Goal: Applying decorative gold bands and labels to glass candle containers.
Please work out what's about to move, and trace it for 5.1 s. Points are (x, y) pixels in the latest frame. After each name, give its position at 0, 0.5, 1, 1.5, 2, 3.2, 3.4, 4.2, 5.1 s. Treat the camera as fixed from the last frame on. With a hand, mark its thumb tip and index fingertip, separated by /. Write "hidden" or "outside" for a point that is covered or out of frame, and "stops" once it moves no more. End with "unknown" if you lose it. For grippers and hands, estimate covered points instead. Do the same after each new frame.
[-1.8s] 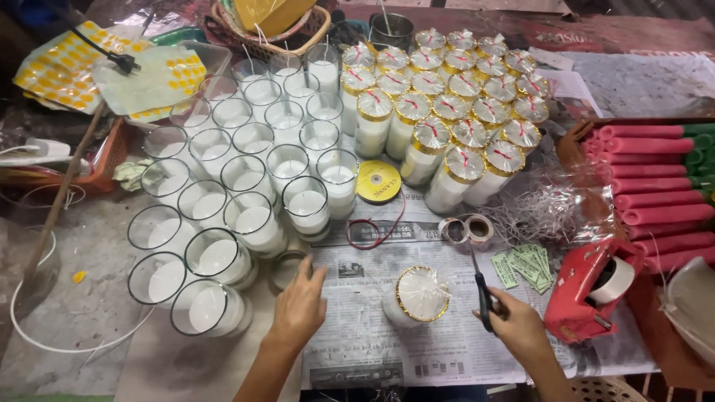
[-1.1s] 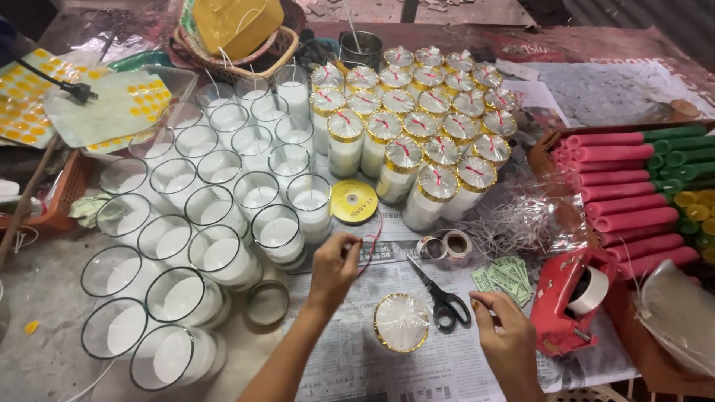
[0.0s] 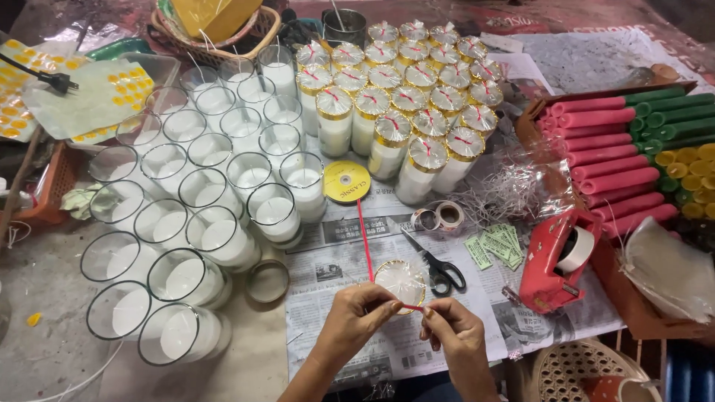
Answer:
black-handled scissors: (435, 266) (435, 266) (435, 266) (435, 266) (435, 266) (435, 266) (435, 266) (430, 281) (401, 306)
left hand: (402, 305)/(399, 308) (394, 290)/(406, 292) (380, 263)/(383, 263) (390, 267)/(387, 266) (399, 276)/(395, 279) (388, 281)/(390, 293) (390, 289)/(393, 298) (418, 295)/(384, 247) (379, 273)/(375, 278)
right hand: (427, 312)/(422, 314) (417, 270)/(416, 273) (394, 271)/(398, 276) (395, 266)/(399, 273) (401, 273)/(408, 266) (401, 255)/(400, 258) (401, 256)/(399, 260) (440, 295)/(436, 280) (413, 323)/(396, 318)

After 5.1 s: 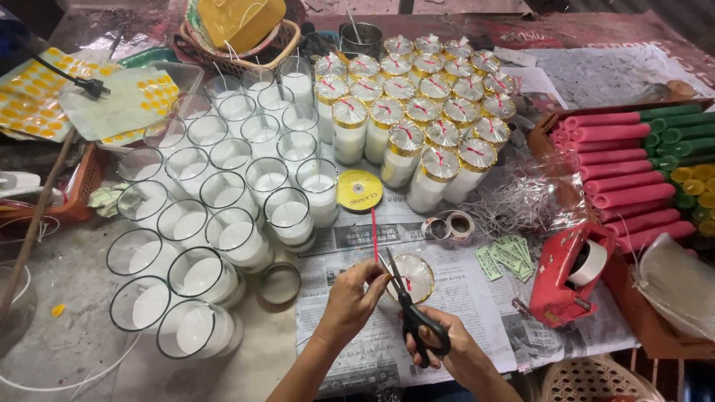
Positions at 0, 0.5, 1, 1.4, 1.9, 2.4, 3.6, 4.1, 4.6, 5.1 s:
cellophane-wrapped glass candle with gold band: (407, 283) (407, 283) (407, 283) (407, 283) (407, 283) (407, 283) (359, 149) (365, 152) stops
black-handled scissors: (410, 310) (474, 306) (460, 296) (444, 285) (468, 283) (451, 290) stops
glass container with white candle: (318, 191) (318, 191) (318, 191) (318, 191) (318, 191) (318, 191) (318, 191) (318, 191) (360, 197) (393, 278)
left hand: (389, 277)/(384, 282) (394, 258)/(411, 246) (409, 271)/(413, 261) (418, 262)/(418, 261) (407, 324)/(410, 326) (361, 249)/(366, 226) (372, 313)/(368, 294) (364, 318)/(362, 304) (370, 335)/(369, 315) (346, 292)/(339, 268)
right hand: (421, 327)/(405, 323) (484, 341)/(464, 310) (470, 341)/(463, 289) (454, 318)/(443, 280) (474, 303)/(467, 291) (417, 322)/(430, 250) (344, 160)/(359, 123) (327, 211)/(341, 167) (350, 219)/(374, 181) (382, 301)/(407, 255)

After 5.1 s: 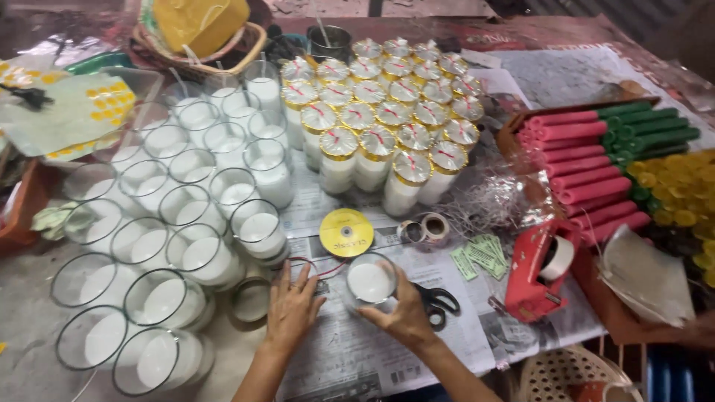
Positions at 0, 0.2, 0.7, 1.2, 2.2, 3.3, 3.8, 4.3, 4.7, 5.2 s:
glass container with white candle: (371, 284) (367, 280) (367, 280) (367, 280) (373, 273) (386, 285) (372, 282) (374, 286) (379, 281) (381, 289)
green printed label: hidden hidden hidden (487, 257) (421, 311) (388, 307) (373, 307) (375, 311) (379, 307) (383, 316)
left hand: (324, 300)/(316, 275) (323, 312)/(319, 288) (340, 338)/(337, 319) (336, 349)/(335, 331) (386, 302)/(352, 261) (391, 314)/(381, 274) (378, 309)/(366, 271) (379, 313)/(366, 275) (383, 309)/(371, 270) (387, 318)/(371, 275)
right hand: (361, 308)/(384, 259) (383, 309)/(395, 263) (462, 273)/(471, 270) (477, 267)/(474, 267) (435, 315)/(439, 320) (403, 307)/(406, 314) (578, 308)/(577, 303) (560, 290)/(560, 289) (531, 319)/(530, 316) (409, 309)/(424, 322)

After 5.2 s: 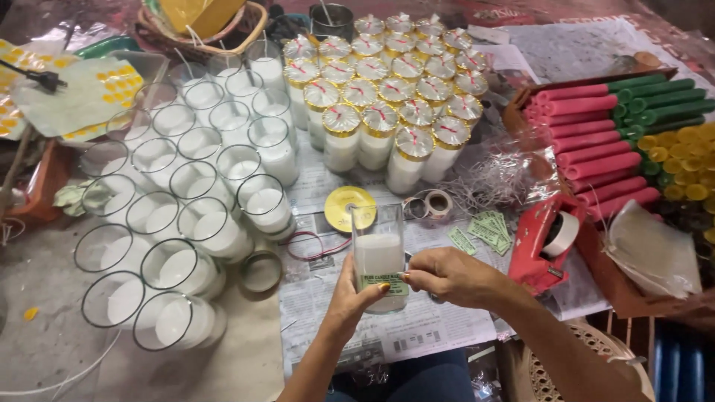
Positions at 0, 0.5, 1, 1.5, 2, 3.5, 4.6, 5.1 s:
green printed label: (382, 285) (377, 284) (395, 284) (394, 276) (407, 263) hidden hidden hidden
left hand: (386, 285)/(372, 248) (373, 285)/(380, 255) (383, 286)/(385, 253) (382, 288)/(371, 251) (397, 280)/(371, 238) (384, 286)/(367, 236) (374, 289)/(368, 240) (317, 288)/(323, 266)
right hand: (407, 277)/(421, 290) (414, 296)/(426, 293) (563, 273)/(561, 271) (567, 280)/(566, 283) (452, 300)/(447, 307) (400, 313)/(404, 307) (384, 286)/(396, 252) (414, 294)/(412, 284)

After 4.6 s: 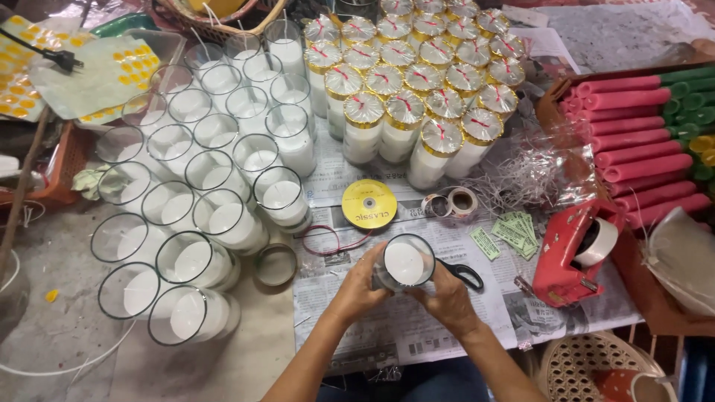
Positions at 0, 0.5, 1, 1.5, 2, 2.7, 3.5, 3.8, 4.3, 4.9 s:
glass container with white candle: (403, 265) (405, 265) (405, 265) (405, 265) (405, 265) (405, 265) (405, 265) (405, 265) (401, 265) (407, 296)
small roll of round stickers: (437, 207) (437, 207) (437, 207) (430, 205) (421, 198) (430, 196) (435, 203) stops
small round sticker: hidden hidden hidden hidden (435, 193) (426, 204) (410, 223) (405, 264) (481, 275) (415, 283)
left hand: (392, 291)/(388, 240) (334, 287)/(340, 264) (344, 263)/(350, 254) (412, 205)/(418, 194) (426, 210)/(423, 193) (432, 209)/(434, 189) (396, 244)/(412, 227) (387, 280)/(408, 266) (396, 300)/(387, 235) (402, 270)/(409, 266)
right hand: (403, 289)/(417, 255) (434, 298)/(432, 288) (458, 232)/(456, 219) (444, 204)/(443, 200) (437, 207)/(436, 202) (443, 204)/(442, 204) (427, 236)/(422, 225) (417, 266)/(413, 263) (492, 283)/(489, 284) (422, 284)/(420, 288)

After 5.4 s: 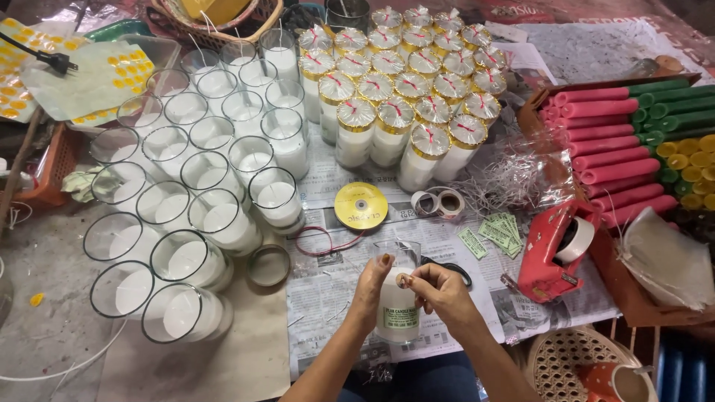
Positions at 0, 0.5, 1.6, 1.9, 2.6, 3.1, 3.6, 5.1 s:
roll of gold tape: (269, 267) (269, 267) (269, 264) (285, 290) (385, 320) (390, 318) (388, 310) (327, 273)
glass container with white candle: (398, 293) (396, 291) (399, 263) stops
left hand: (390, 257)/(398, 264) (388, 258)/(392, 256) (276, 290)/(272, 276) (288, 298)/(292, 295) (380, 323)/(386, 314) (395, 324)/(395, 317) (395, 323)/(389, 327) (354, 290)/(331, 303)
right hand: (404, 280)/(408, 284) (399, 278)/(407, 287) (389, 288)/(417, 243) (391, 291)/(419, 247) (396, 322)/(385, 318) (404, 317)/(400, 321) (422, 313)/(410, 304) (439, 293)/(437, 292)

